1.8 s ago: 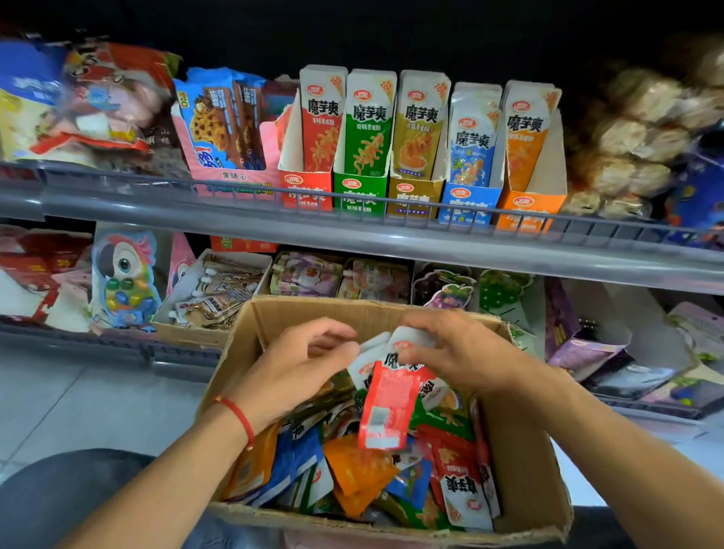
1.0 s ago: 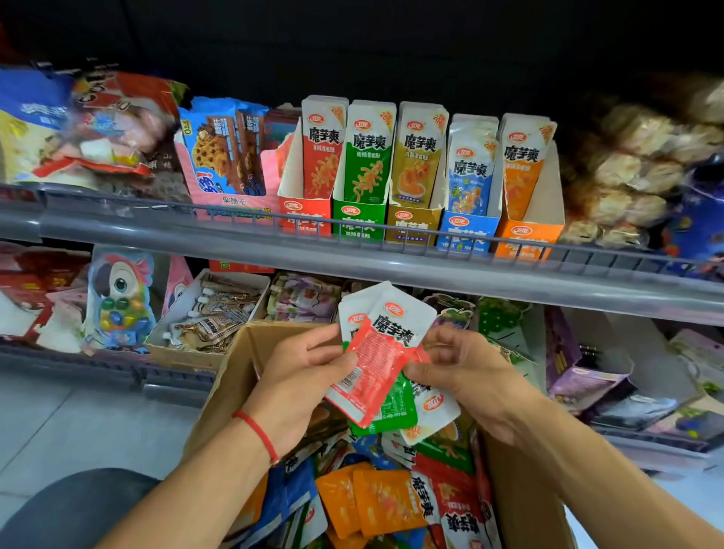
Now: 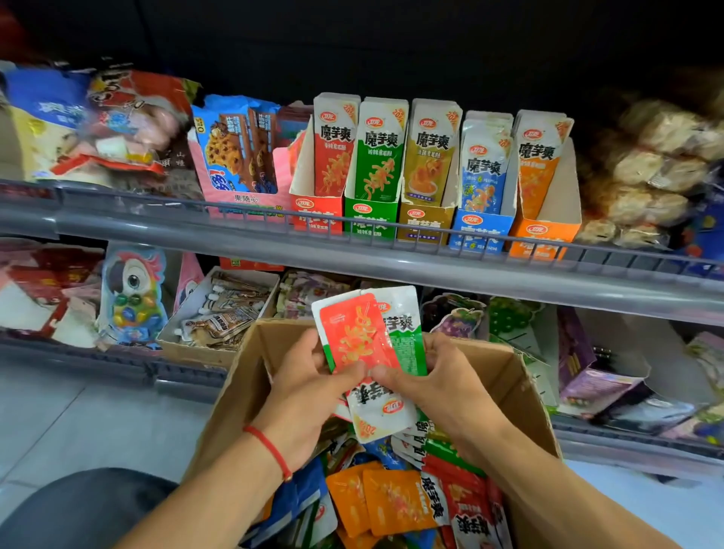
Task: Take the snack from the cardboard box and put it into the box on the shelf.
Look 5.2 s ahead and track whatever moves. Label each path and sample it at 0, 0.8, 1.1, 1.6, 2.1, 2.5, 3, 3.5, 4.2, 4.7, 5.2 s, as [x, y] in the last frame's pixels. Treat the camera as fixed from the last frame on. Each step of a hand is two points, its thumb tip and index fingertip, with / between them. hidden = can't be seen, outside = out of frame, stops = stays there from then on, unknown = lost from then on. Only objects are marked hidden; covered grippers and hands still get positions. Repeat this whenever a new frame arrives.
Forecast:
red konjac snack packet: [346, 329] [364, 312] [360, 293] [341, 259] [338, 254] [342, 257] [342, 256] [359, 256] [362, 88] [336, 157] [337, 164]
red konjac snack packet: [365, 362] [326, 343] [321, 328] [299, 295] [295, 290] [299, 292] [300, 291] [314, 294] [283, 290] [273, 283] [273, 286]
green konjac snack packet: [404, 334] [422, 342] [436, 270] [400, 132] [399, 112] [391, 145] [381, 161] [358, 160] stops
green konjac snack packet: [326, 340] [287, 327] [279, 314] [262, 286] [257, 282] [262, 285] [263, 283] [257, 286] [248, 290] [240, 283] [240, 286]
left hand: [367, 367]/[360, 338] [325, 349]/[317, 316] [318, 337]/[308, 306] [301, 302]/[288, 276] [296, 296]/[284, 272] [301, 299]/[287, 276] [300, 295]/[289, 272] [309, 305]/[302, 268] [286, 298]/[275, 271] [278, 288]/[265, 262] [279, 292]/[266, 268]
right hand: [371, 370]/[397, 345] [465, 319]/[434, 300] [442, 231]/[447, 225] [430, 97]/[425, 76] [408, 74]/[404, 42] [390, 102]/[388, 67] [382, 127]/[380, 85] [368, 231]/[374, 235] [389, 34]/[391, 49] [330, 112]/[333, 101] [327, 116]/[332, 127]

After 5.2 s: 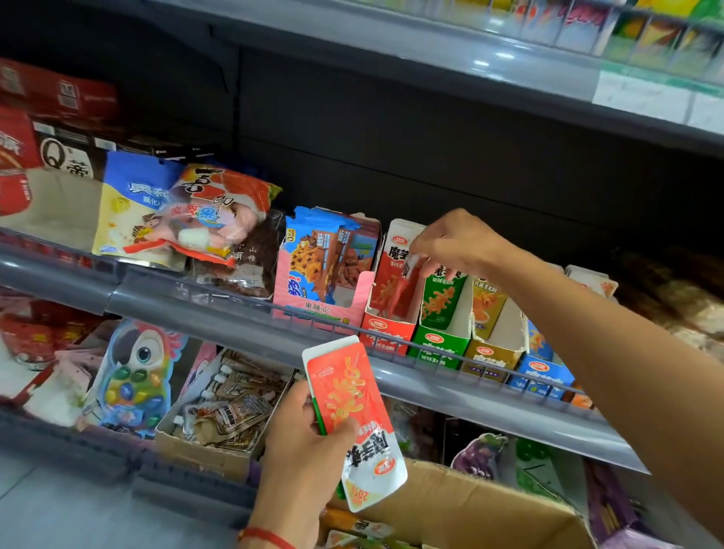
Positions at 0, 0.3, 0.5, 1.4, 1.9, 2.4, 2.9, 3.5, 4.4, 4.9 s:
red konjac snack packet: [355, 422] [358, 422] [357, 423] [352, 413] [382, 411] [442, 255] [399, 276] stops
green konjac snack packet: [319, 417] [322, 417] [321, 417] [316, 413] [363, 455] [359, 424] [359, 418] [360, 422] [370, 420] [440, 418]
left hand: [359, 429]/[351, 401] [362, 429]/[354, 402] [361, 426]/[350, 399] [357, 421]/[345, 389] [369, 411]/[363, 398] [364, 416]/[368, 401] [355, 407]/[359, 392] [355, 412]/[361, 394] [371, 416]/[365, 391] [446, 461]/[444, 413]
right hand: [413, 250]/[412, 257] [407, 241]/[409, 247] [412, 224]/[412, 226] [400, 261]/[398, 260] [440, 432]/[439, 422] [462, 205]/[461, 206] [398, 237]/[397, 230] [418, 228]/[415, 215] [382, 365]/[377, 343] [460, 396]/[459, 378]

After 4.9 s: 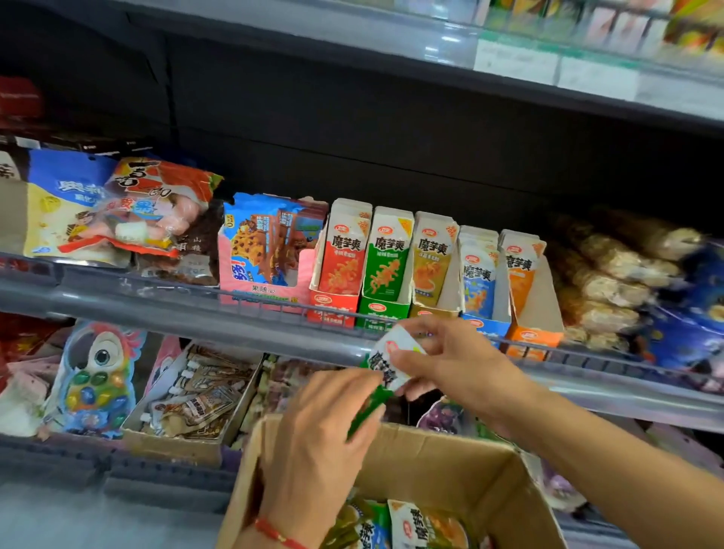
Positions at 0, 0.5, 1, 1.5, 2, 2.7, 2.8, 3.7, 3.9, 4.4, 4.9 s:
green konjac snack packet: [381, 377] [400, 240] [389, 260] stops
gold konjac snack packet: hidden hidden hidden hidden hidden hidden hidden [415, 501] [425, 497] [473, 229] [431, 263]
red konjac snack packet: hidden hidden hidden hidden hidden [427, 514] [423, 506] [407, 451] [398, 454] [355, 418] [330, 391]
green konjac snack packet: hidden hidden hidden hidden hidden hidden [381, 485] [379, 456] [367, 448] [326, 401] [304, 379]
left hand: [381, 411]/[378, 369] [336, 380]/[326, 339] [317, 379]/[305, 334] [359, 482]/[372, 449] [370, 535]/[382, 500] [402, 496]/[371, 452] [418, 505]/[393, 473] [412, 473]/[407, 449] [399, 469]/[396, 444] [358, 415]/[357, 395] [338, 393]/[337, 375]
right hand: [389, 351]/[391, 337] [417, 199]/[417, 190] [396, 224]/[397, 208] [395, 359]/[384, 361] outside/[417, 514] [424, 473]/[409, 472] [426, 468]/[408, 461] [426, 453]/[418, 417] [439, 445]/[445, 428] [486, 193]/[497, 187] [433, 238]/[434, 224]

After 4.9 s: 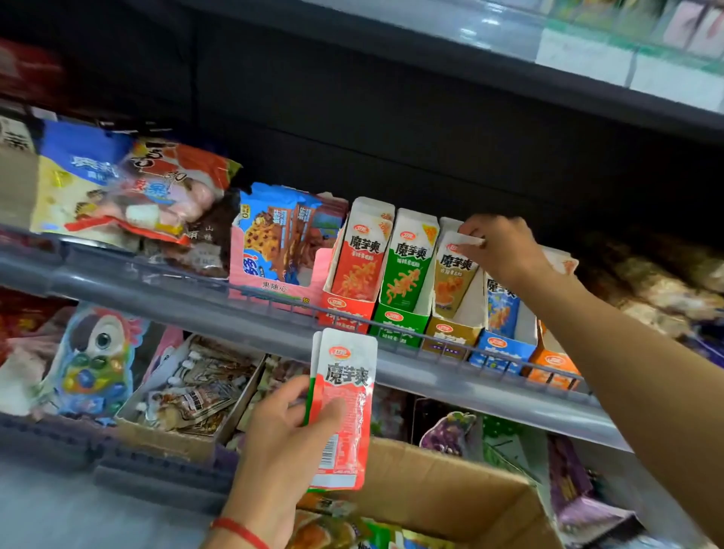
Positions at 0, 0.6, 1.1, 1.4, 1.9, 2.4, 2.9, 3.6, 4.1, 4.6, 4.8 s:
red konjac snack packet: [340, 409] [346, 415] [358, 414] [360, 378] [397, 253] [363, 253] stops
green konjac snack packet: [311, 391] [319, 394] [325, 393] [336, 422] [286, 403] [285, 399] [298, 406] [385, 401] [419, 253] [407, 268] [409, 264]
left hand: [347, 409]/[348, 389] [356, 412]/[350, 387] [369, 411]/[352, 395] [378, 410]/[353, 402] [288, 371]/[290, 371] [286, 357]/[286, 358] [297, 380]/[300, 372] [398, 439]/[392, 387] [341, 399]/[341, 358] [331, 404]/[337, 366] [333, 440]/[345, 401]
right hand: [458, 247]/[459, 232] [465, 245]/[470, 217] [371, 363]/[382, 352] [372, 380]/[375, 362] [428, 218]/[419, 196] [374, 209]/[367, 200] [382, 208]/[377, 199] [395, 363]/[395, 368] [436, 215]/[437, 212] [414, 238]/[420, 211] [398, 312]/[400, 301]

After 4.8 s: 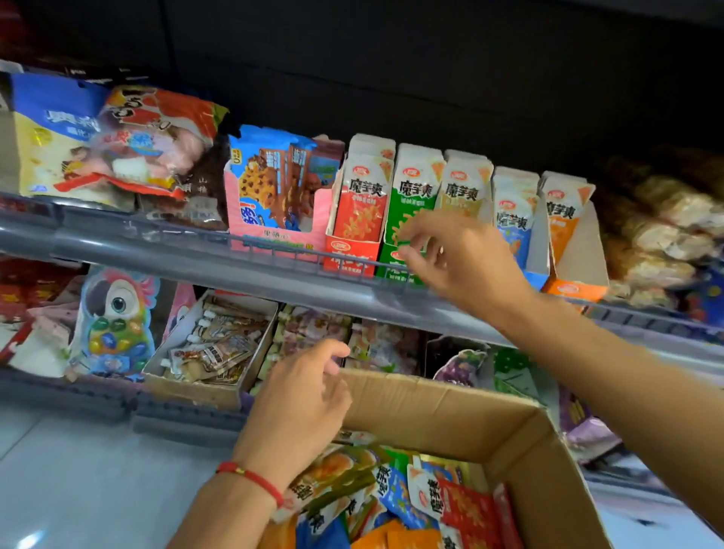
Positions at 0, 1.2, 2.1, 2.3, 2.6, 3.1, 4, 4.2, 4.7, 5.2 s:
bunch of gold konjac snack packets: [334, 473] [329, 483] [418, 395] [413, 400] [408, 411] [466, 413] [448, 436] [443, 429] [441, 413] [512, 266]
left hand: [347, 374]/[356, 339] [335, 378]/[347, 344] [378, 420]/[382, 392] [375, 427]/[377, 390] [377, 404]/[396, 383] [459, 459]/[457, 391] [445, 466]/[436, 409] [419, 456]/[426, 400] [418, 437]/[424, 396] [421, 367]/[392, 307]
right hand: [403, 248]/[405, 237] [372, 444]/[367, 440] [473, 391]/[468, 396] [491, 377]/[485, 377] [438, 425]/[440, 437] [454, 379]/[437, 397] [449, 389]/[448, 372] [442, 397]/[445, 368] [453, 408]/[454, 377] [531, 244]/[547, 239]

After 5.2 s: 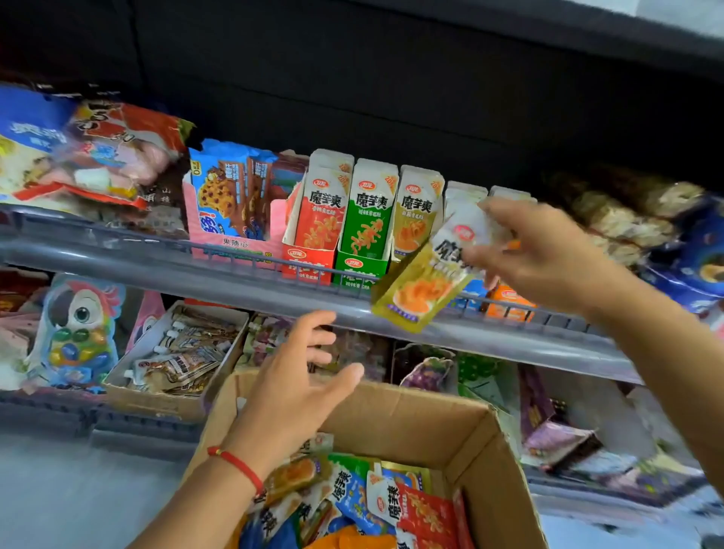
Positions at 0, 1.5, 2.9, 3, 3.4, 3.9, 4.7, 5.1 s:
bunch of gold konjac snack packets: [439, 269] [416, 221] [416, 221] [416, 221] [416, 221] [416, 221] hidden hidden
gold konjac snack packet: hidden hidden [400, 404] [428, 388] [374, 414] [397, 425] [417, 219] [416, 221]
orange konjac snack packet: hidden hidden [374, 491] [347, 466] [342, 420] [353, 394] [307, 365] [317, 368]
left hand: [362, 366]/[339, 310] [318, 461]/[329, 423] [369, 492]/[373, 469] [344, 459]/[349, 445] [354, 410]/[363, 410] [377, 427]/[367, 391] [312, 352]/[318, 347] [318, 349]/[326, 347]
right hand: [461, 250]/[474, 245] [356, 425]/[353, 414] [421, 418]/[422, 412] [446, 402]/[450, 398] [375, 471]/[366, 427] [426, 385]/[426, 366] [435, 183]/[434, 180] [434, 194]/[435, 172]

